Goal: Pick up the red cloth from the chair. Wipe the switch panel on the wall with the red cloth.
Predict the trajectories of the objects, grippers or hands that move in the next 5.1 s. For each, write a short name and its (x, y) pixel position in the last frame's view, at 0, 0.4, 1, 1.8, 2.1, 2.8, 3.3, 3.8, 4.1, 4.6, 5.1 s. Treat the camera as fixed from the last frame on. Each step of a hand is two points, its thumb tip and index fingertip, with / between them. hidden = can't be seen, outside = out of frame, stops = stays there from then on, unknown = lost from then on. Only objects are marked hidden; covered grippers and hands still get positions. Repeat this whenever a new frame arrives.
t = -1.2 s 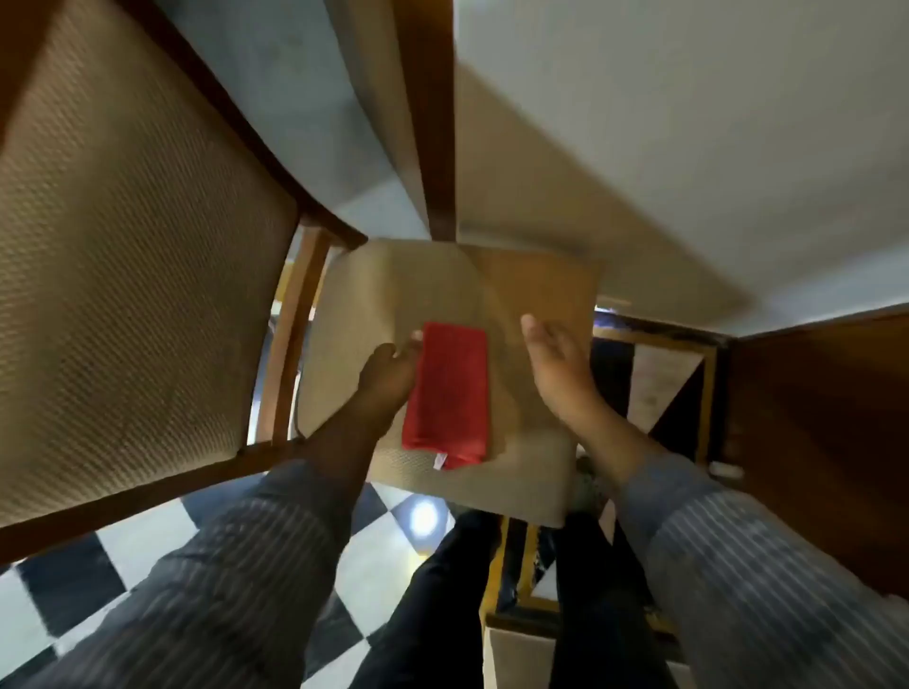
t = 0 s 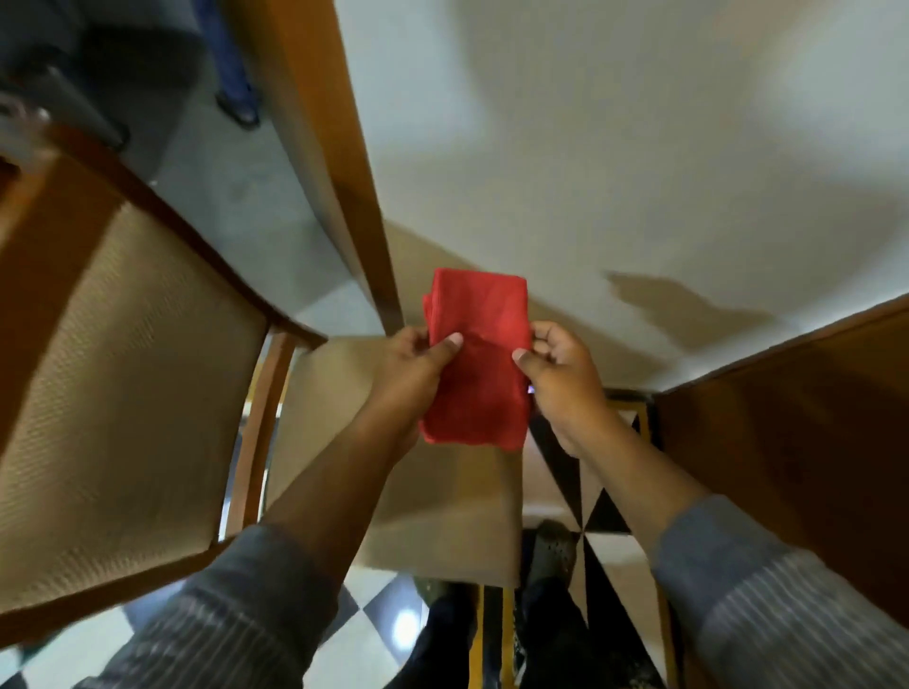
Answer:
red cloth: (477, 358) (813, 122) hidden hidden hidden hidden outside hidden outside outside hidden
left hand: (457, 337)/(454, 336) (731, 87)/(725, 54) unknown
right hand: (519, 352)/(509, 334) (834, 125)/(845, 80) unknown

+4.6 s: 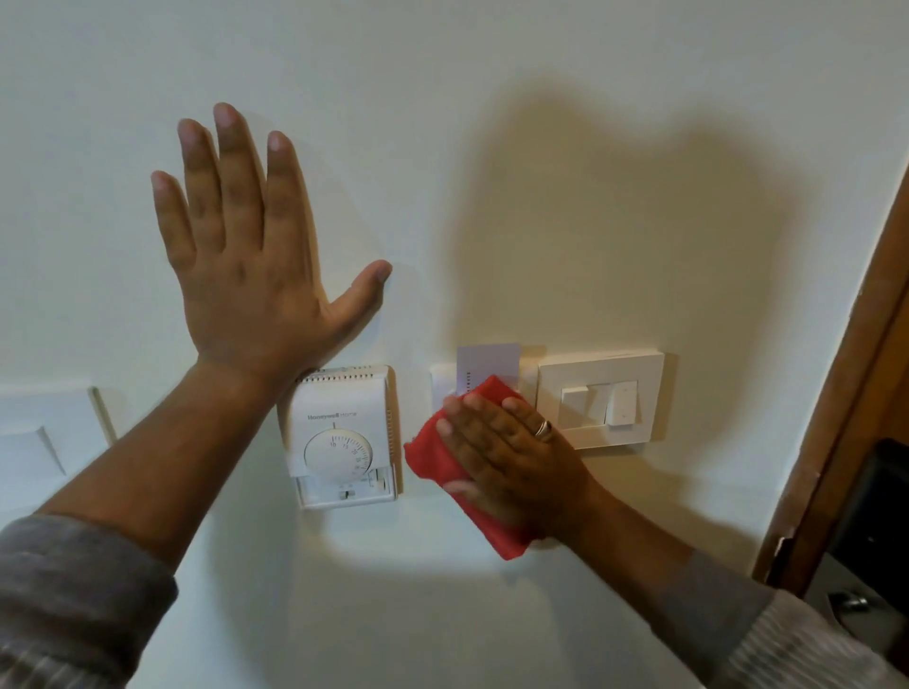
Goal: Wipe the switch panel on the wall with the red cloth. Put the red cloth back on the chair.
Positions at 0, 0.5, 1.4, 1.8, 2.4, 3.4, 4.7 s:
red cloth: (486, 460) (495, 449) (481, 445) (473, 445) (494, 455) (462, 513) outside
left hand: (377, 249)/(258, 132) (377, 247)/(256, 132) (380, 250)/(268, 136) (379, 256)/(278, 139) (379, 257)/(274, 141) (341, 313)/(282, 240) outside
right hand: (448, 467)/(443, 410) (452, 450)/(452, 392) (442, 457)/(433, 396) (425, 453)/(440, 382) (460, 461)/(456, 400) (475, 450)/(518, 393) outside

